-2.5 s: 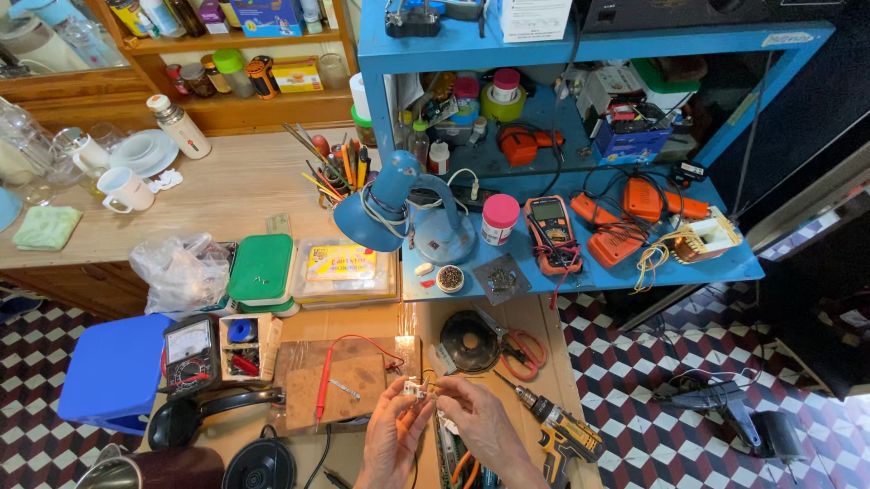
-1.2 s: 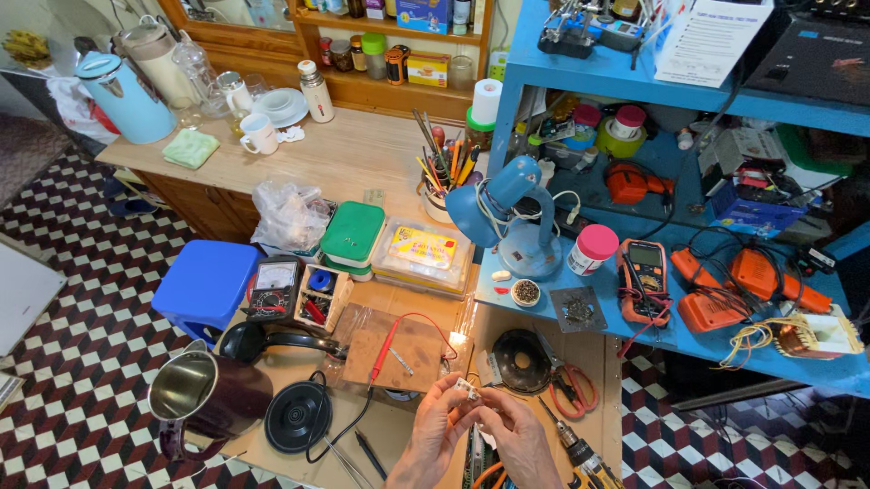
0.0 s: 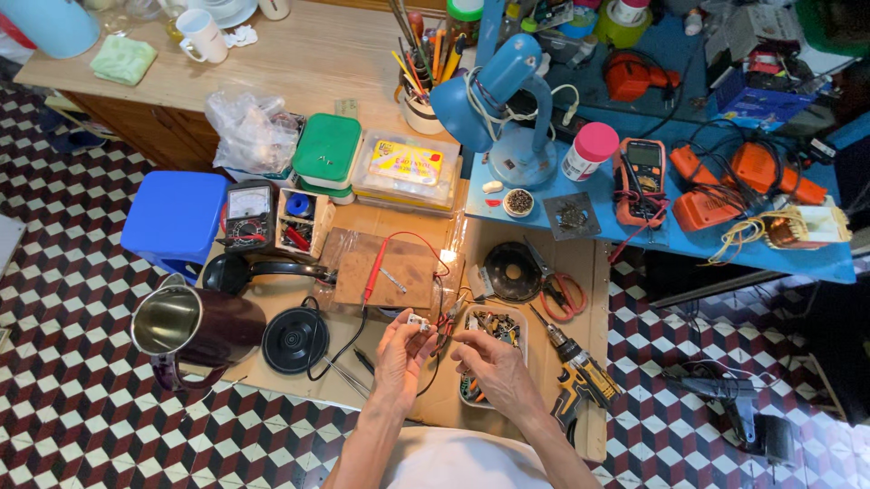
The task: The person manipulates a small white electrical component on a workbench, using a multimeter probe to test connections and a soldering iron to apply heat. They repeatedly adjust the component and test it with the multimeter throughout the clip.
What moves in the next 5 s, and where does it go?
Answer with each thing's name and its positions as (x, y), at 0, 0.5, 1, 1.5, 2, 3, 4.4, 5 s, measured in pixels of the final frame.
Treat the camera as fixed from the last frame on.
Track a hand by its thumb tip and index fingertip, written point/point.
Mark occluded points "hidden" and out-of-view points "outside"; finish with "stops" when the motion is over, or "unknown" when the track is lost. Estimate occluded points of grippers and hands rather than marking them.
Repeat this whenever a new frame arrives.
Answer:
small white electrical switch component: (419, 322) (432, 313) (458, 300) (493, 292) (520, 270) (489, 308) (364, 276) (390, 270)
left hand: (414, 327)/(409, 312) (428, 319)/(426, 309) (460, 307)/(456, 295) (491, 301)/(490, 289) (508, 279)/(504, 274) (412, 311)/(429, 313) (368, 284)/(380, 281) (378, 266)/(390, 264)
right hand: (463, 348)/(456, 343) (483, 333)/(476, 339) (504, 329)/(524, 284) (521, 311)/(538, 278) (547, 285)/(549, 263) (493, 323)/(497, 310) (351, 285)/(357, 264) (401, 274)/(412, 257)

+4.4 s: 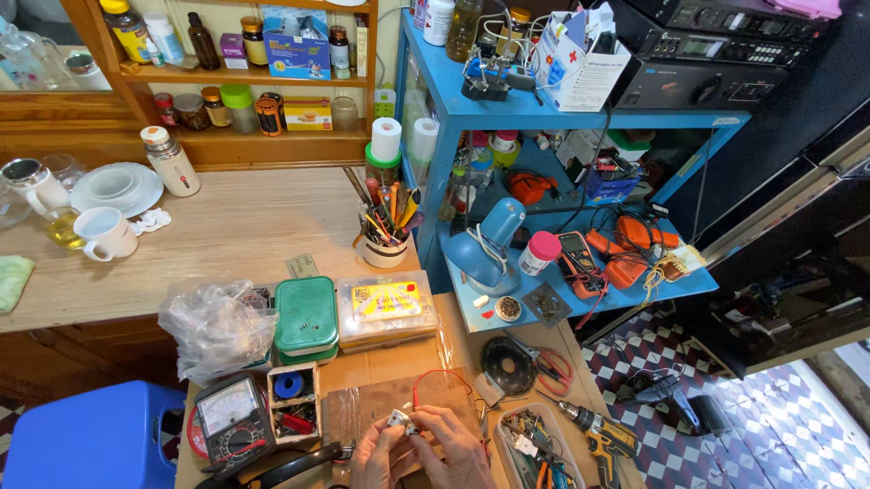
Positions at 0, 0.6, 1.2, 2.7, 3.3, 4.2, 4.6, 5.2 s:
small white electrical switch component: (402, 421) (416, 403) (490, 416) outside outside (341, 437) (330, 431) (319, 417)
left hand: (395, 426)/(400, 417) (407, 404)/(411, 396) (466, 422)/(459, 406) outside outside (330, 447)/(337, 436) (316, 440)/(326, 428) (304, 431)/(315, 415)
right hand: (415, 439)/(413, 415) (464, 408)/(464, 386) (533, 399)/(525, 385) outside outside (345, 443)/(351, 428) (334, 437)/(346, 417) (322, 423)/(336, 402)

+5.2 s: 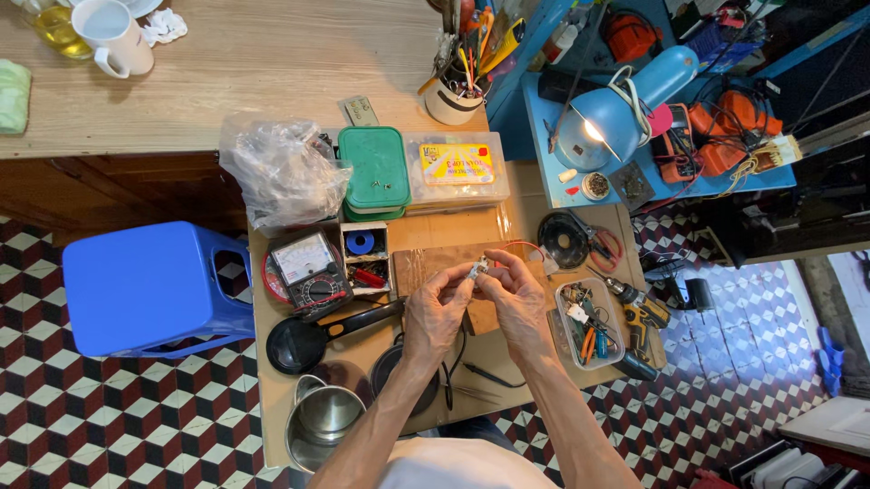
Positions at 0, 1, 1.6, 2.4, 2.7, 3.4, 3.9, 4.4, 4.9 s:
small white electrical switch component: (477, 269) (494, 283) (525, 277) (547, 259) (546, 251) (507, 246) (412, 278) (455, 274) (518, 214)
black multimeter probe with cable: (485, 375) (485, 375) (485, 375) (485, 375) (485, 375) (485, 375) (485, 375) (478, 369) (613, 305)
left hand: (470, 283)/(472, 267) (497, 285)/(487, 260) (516, 273)/(518, 257) (537, 260)/(529, 250) (535, 256)/(529, 245) (507, 248)/(496, 238) (412, 281)/(402, 271) (453, 278)/(444, 267) (515, 212)/(507, 206)
right hand: (482, 276)/(486, 253) (513, 285)/(488, 298) (542, 303)/(546, 273) (560, 272)/(557, 249) (559, 261)/(553, 241) (546, 280)/(538, 284) (514, 327)/(516, 336) (471, 382)/(475, 374) (594, 289)/(588, 269)

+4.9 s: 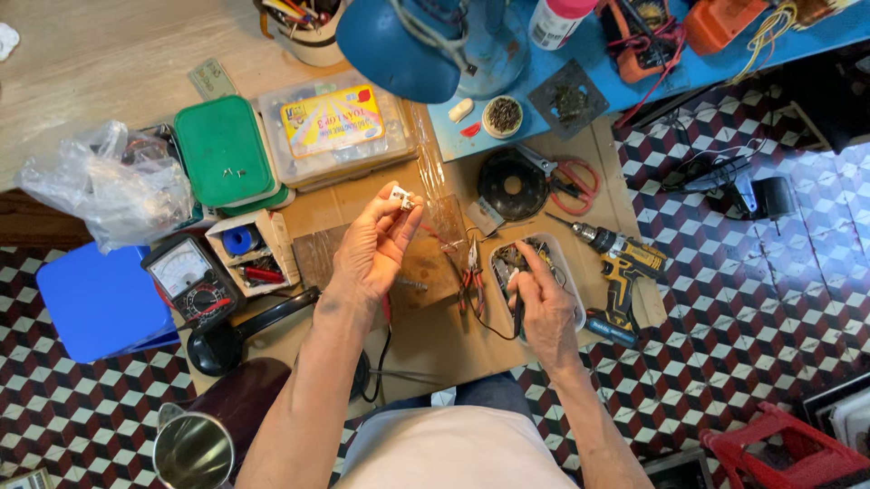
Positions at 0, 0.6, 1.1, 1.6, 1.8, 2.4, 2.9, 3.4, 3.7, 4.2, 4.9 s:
small white electrical switch component: (404, 198) (433, 131) (441, 113) (433, 119) (430, 134) (425, 144) (420, 151) stops
black multimeter probe with cable: (518, 312) (597, 126) (560, 73) (518, 88) (510, 103) (489, 120) (486, 128) (479, 127) (481, 127) (486, 127) (491, 131)
left hand: (391, 201)/(395, 188) (420, 131)/(418, 127) (422, 117)/(428, 116) (407, 116)/(412, 111) (400, 127)/(410, 122) (402, 147)/(405, 143) (404, 150)/(408, 151) (407, 150)/(410, 147) (407, 152)/(407, 149) (409, 148)/(406, 138) (410, 144)/(406, 138)
right hand: (521, 279)/(519, 250) (559, 123)/(585, 87) (510, 87)/(500, 73) (475, 95)/(466, 86) (464, 110)/(457, 98) (451, 131)/(444, 127) (453, 138)/(450, 128) (454, 137)/(450, 128) (455, 135)/(449, 127) (460, 133)/(454, 126) (463, 135)/(455, 127)

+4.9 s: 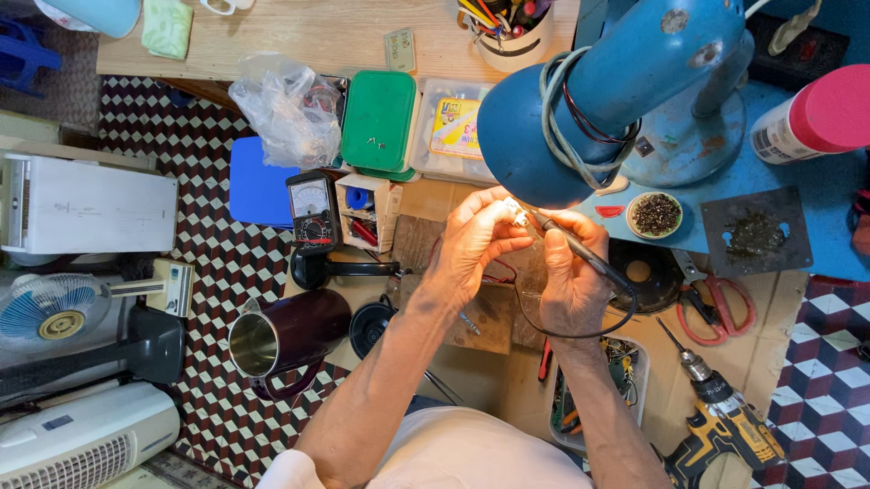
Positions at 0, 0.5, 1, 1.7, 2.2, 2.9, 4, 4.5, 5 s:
small white electrical switch component: (517, 213) (504, 218) (344, 280) (397, 316) (456, 305) (455, 309) (469, 311) stops
black multimeter probe with cable: (583, 251) (589, 264) (567, 350) (583, 323) stops
thin silver metal strip: (469, 322) (469, 322) (469, 322) (461, 320) (506, 312) (485, 315) stops
left hand: (506, 205)/(511, 194) (499, 202)/(506, 187) (346, 271)/(352, 251) (437, 308)/(444, 282) (486, 300)/(490, 276) (486, 304)/(480, 284) (485, 296)/(481, 296) stops
right hand: (554, 234)/(554, 219) (557, 239)/(560, 220) (590, 335)/(574, 298) (478, 326)/(480, 325) (515, 319)/(527, 316) (501, 318)/(501, 319) (493, 310)/(498, 312) (497, 308)/(499, 308) (502, 307)/(500, 309)

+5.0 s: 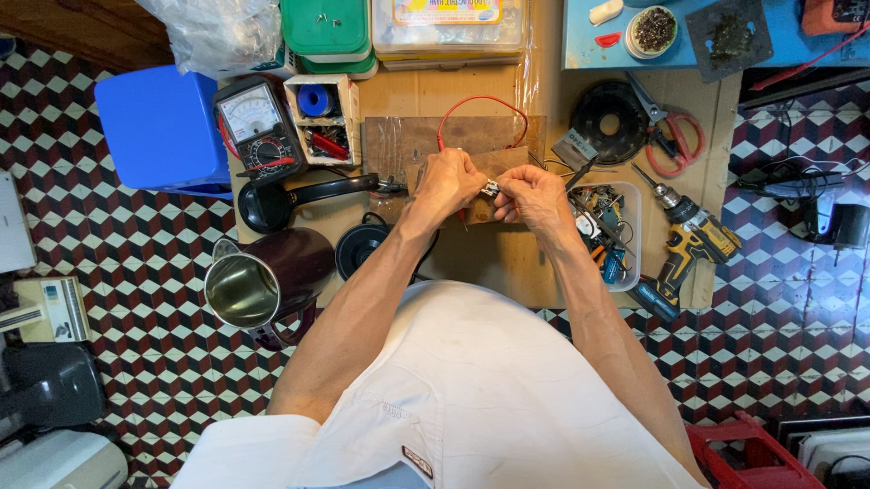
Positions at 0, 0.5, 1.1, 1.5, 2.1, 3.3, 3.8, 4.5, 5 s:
thin silver metal strip: (496, 187) (499, 184) (499, 119) (504, 103) (500, 112) hidden hidden (484, 224) (494, 215)
left hand: (481, 177)/(471, 184) (473, 174)/(468, 182) (477, 108)/(485, 114) (482, 93)/(486, 96) (478, 102)/(485, 110) (481, 200)/(481, 185) (484, 193)/(471, 185) (476, 229)/(469, 220) (485, 214)/(480, 208)
right hand: (504, 179)/(499, 184) (506, 178)/(502, 178) (523, 118)/(520, 108) (530, 103)/(525, 93) (523, 115)/(517, 105) (526, 202)/(519, 192) (538, 212)/(523, 196) (492, 234)/(492, 226) (495, 225)/(494, 217)

